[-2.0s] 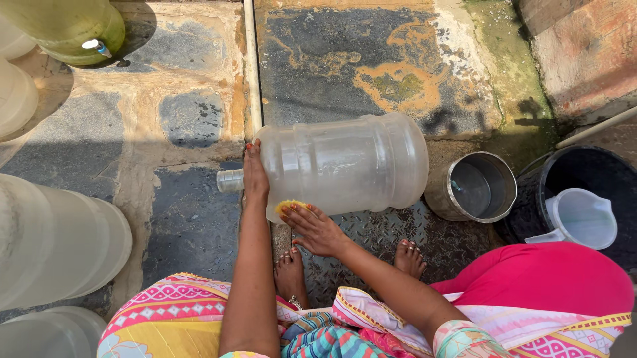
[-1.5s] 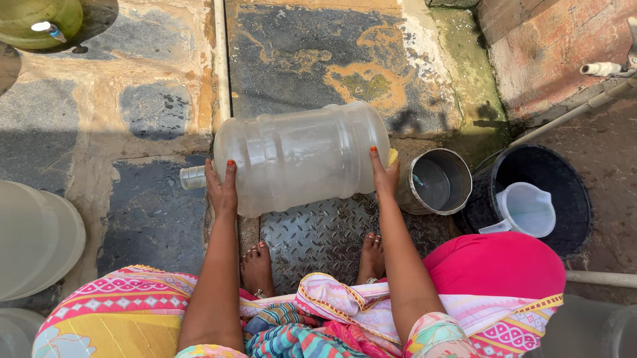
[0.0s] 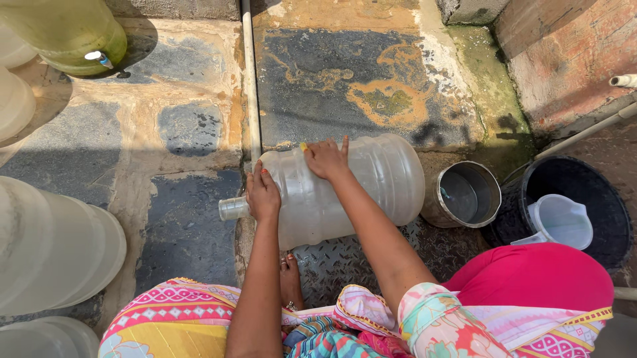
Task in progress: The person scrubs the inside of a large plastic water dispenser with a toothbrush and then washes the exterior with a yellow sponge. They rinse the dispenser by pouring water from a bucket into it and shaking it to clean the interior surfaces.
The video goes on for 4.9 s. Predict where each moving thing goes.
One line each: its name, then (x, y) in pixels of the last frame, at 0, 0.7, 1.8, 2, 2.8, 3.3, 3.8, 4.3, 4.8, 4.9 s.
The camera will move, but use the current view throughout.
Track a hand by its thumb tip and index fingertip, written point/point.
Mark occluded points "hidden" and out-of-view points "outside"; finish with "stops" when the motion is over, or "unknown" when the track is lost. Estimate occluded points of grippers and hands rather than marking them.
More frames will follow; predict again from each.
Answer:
large clear plastic water jug: (333, 189) (330, 191) (334, 195) (336, 193) (336, 193) (339, 194) (338, 193) (348, 181) (344, 181) (344, 185)
yellow sponge: (307, 148) (400, 171) (421, 171) (395, 158) (293, 175) (297, 181) (357, 179) (425, 167) stops
left hand: (265, 172)/(259, 162) (264, 168)/(259, 161) (277, 182)/(257, 168) (277, 174)/(262, 165) (276, 171)/(265, 163) (273, 169)/(265, 162) (274, 167)/(265, 162) (274, 177)/(268, 163) (296, 183)/(263, 167) (292, 180)/(264, 163)
right hand: (311, 155)/(311, 146) (365, 191)/(388, 162) (402, 167)/(419, 169) (360, 176)/(384, 154) (285, 196)/(291, 170) (283, 216)/(287, 180) (326, 216)/(351, 179) (407, 182)/(428, 161) (419, 159)/(424, 173) (412, 156)/(425, 167)

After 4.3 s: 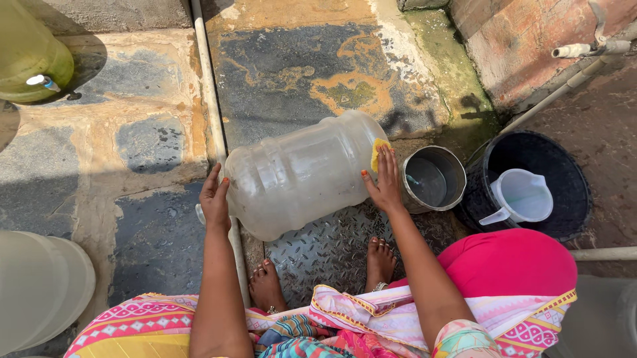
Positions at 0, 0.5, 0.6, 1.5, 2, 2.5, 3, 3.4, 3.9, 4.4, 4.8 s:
large clear plastic water jug: (304, 176) (302, 177) (302, 181) (295, 180) (294, 179) (299, 179) (295, 178) (292, 178) (292, 180) (292, 179) (289, 169)
yellow sponge: (379, 154) (386, 152) (384, 151) (324, 154) (370, 155) (351, 164) (379, 153) (283, 168) (358, 155) (348, 175) (378, 161)
left hand: (228, 179)/(222, 166) (251, 184)/(218, 171) (247, 181)/(218, 167) (232, 168)/(222, 159) (233, 167)/(223, 157) (228, 165)/(222, 157) (234, 178)/(210, 175) (234, 170)/(212, 163) (235, 169)/(214, 161) (229, 165)/(213, 159) (226, 178)/(204, 174)
right hand: (363, 171)/(383, 148) (375, 147)/(384, 160) (367, 145)/(383, 155) (292, 187)/(318, 154) (337, 180)/(364, 150) (329, 192)/(346, 162) (366, 149)/(379, 160) (269, 203)/(284, 166) (326, 179)/(353, 150) (328, 199)/(346, 170) (357, 163)/(376, 165)

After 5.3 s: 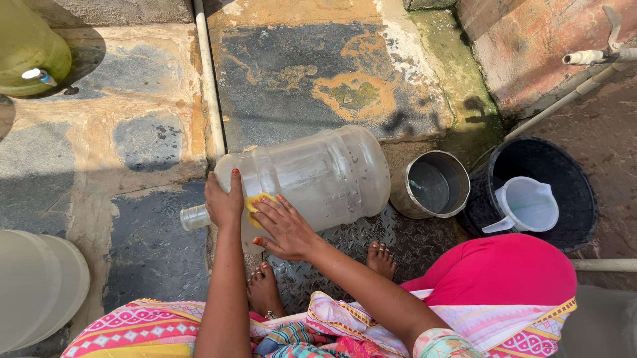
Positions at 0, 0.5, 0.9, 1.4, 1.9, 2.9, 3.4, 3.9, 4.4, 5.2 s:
yellow sponge: (260, 208) (325, 165) (256, 154) (363, 158) (341, 182) (262, 190) (296, 155) (348, 149) (339, 181) (402, 166)
left hand: (237, 172)/(210, 173) (239, 172)/(213, 170) (230, 174)/(214, 168) (230, 170)/(220, 161) (229, 166)/(220, 159) (241, 179)/(228, 169) (240, 178)/(229, 169) (233, 178)/(228, 169) (232, 174)/(228, 167) (217, 180)/(222, 183)
right hand: (262, 231)/(263, 201) (310, 187)/(317, 162) (244, 159)/(252, 144) (334, 177)/(361, 147) (321, 213)/(331, 178) (254, 231)/(256, 187) (273, 175)/(289, 152) (318, 164)/(343, 139) (315, 218)/(330, 180) (374, 176)/(398, 158)

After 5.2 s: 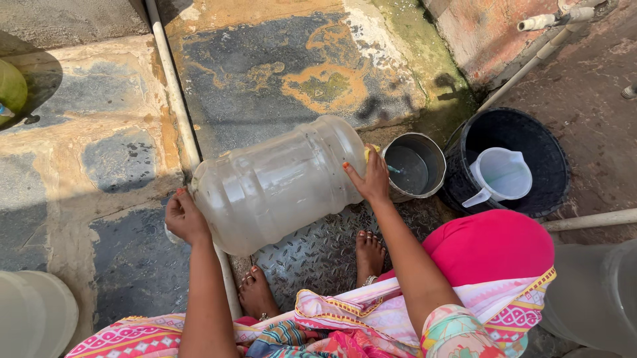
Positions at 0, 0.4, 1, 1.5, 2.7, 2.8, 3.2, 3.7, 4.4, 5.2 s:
large clear plastic water jug: (279, 184) (277, 184) (269, 186) (270, 187) (256, 183) (258, 183) (269, 184) (271, 178) (270, 188) (261, 169)
yellow sponge: (370, 153) (363, 139) (288, 174) (218, 219) (187, 226) (221, 174) (212, 216) (350, 158) (249, 170) (242, 182)
left hand: (184, 191)/(192, 193) (219, 190)/(196, 176) (211, 183)/(193, 169) (214, 181)/(197, 168) (188, 179)/(197, 166) (189, 178)/(198, 166) (194, 181)/(198, 169) (179, 210)/(189, 207) (206, 185)/(179, 186) (152, 183)/(151, 184)
right hand: (344, 167)/(365, 146) (338, 143)/(363, 139) (286, 206)/(294, 169) (239, 259)/(237, 219) (282, 210)/(262, 201) (309, 176)/(304, 154) (244, 242)/(245, 204) (351, 157)/(350, 156) (242, 209)/(256, 168) (253, 231)/(255, 182)

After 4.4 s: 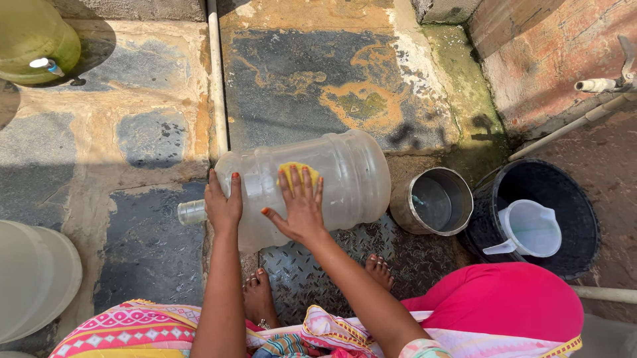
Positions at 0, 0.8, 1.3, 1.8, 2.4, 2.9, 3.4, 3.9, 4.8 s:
large clear plastic water jug: (299, 189) (294, 169) (274, 180) (264, 177) (273, 189) (285, 202) (291, 180) (295, 157) (301, 139)
yellow sponge: (298, 176) (292, 188) (326, 194) (386, 222) (442, 271) stops
left hand: (238, 176)/(211, 170) (187, 164)/(185, 165) (276, 141)/(247, 124) (194, 147)/(171, 132) (167, 206)/(135, 164) (123, 263)/(101, 220) (81, 284)/(64, 237) (74, 216)/(67, 144) (128, 200)/(117, 165)
right hand: (270, 207)/(290, 168) (279, 232)/(290, 183) (300, 229)/(300, 171) (366, 203)/(365, 191) (394, 179)/(375, 174) (455, 180)/(432, 155) (512, 180)/(481, 139) (458, 150)/(412, 141) (510, 154)/(491, 123)

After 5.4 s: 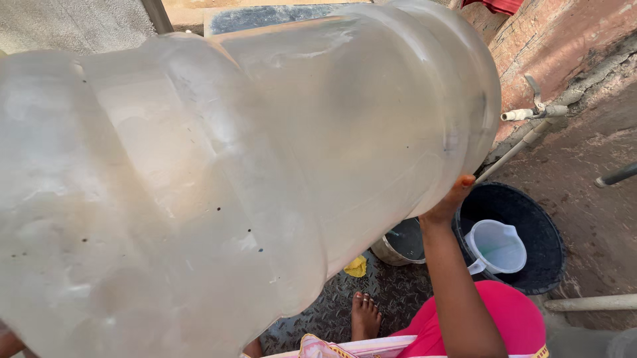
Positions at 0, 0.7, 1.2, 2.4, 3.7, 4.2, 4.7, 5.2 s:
large clear plastic water jug: (239, 164) (249, 178) (236, 201) (246, 203) (249, 188) (258, 217) (251, 186) (248, 173)
left hand: (69, 235)/(69, 208) (34, 249)/(30, 202) (139, 196)/(141, 180) (68, 240)/(77, 189) (94, 197)/(97, 175) (121, 191)/(123, 182) (77, 196)/(80, 168) (60, 229)/(63, 199)
right hand: (433, 166)/(419, 150) (499, 166)/(429, 146) (391, 181)/(377, 179) (400, 178)/(373, 179) (392, 174)/(387, 165) (368, 183)/(359, 187) (398, 176)/(381, 164) (437, 174)/(418, 149)

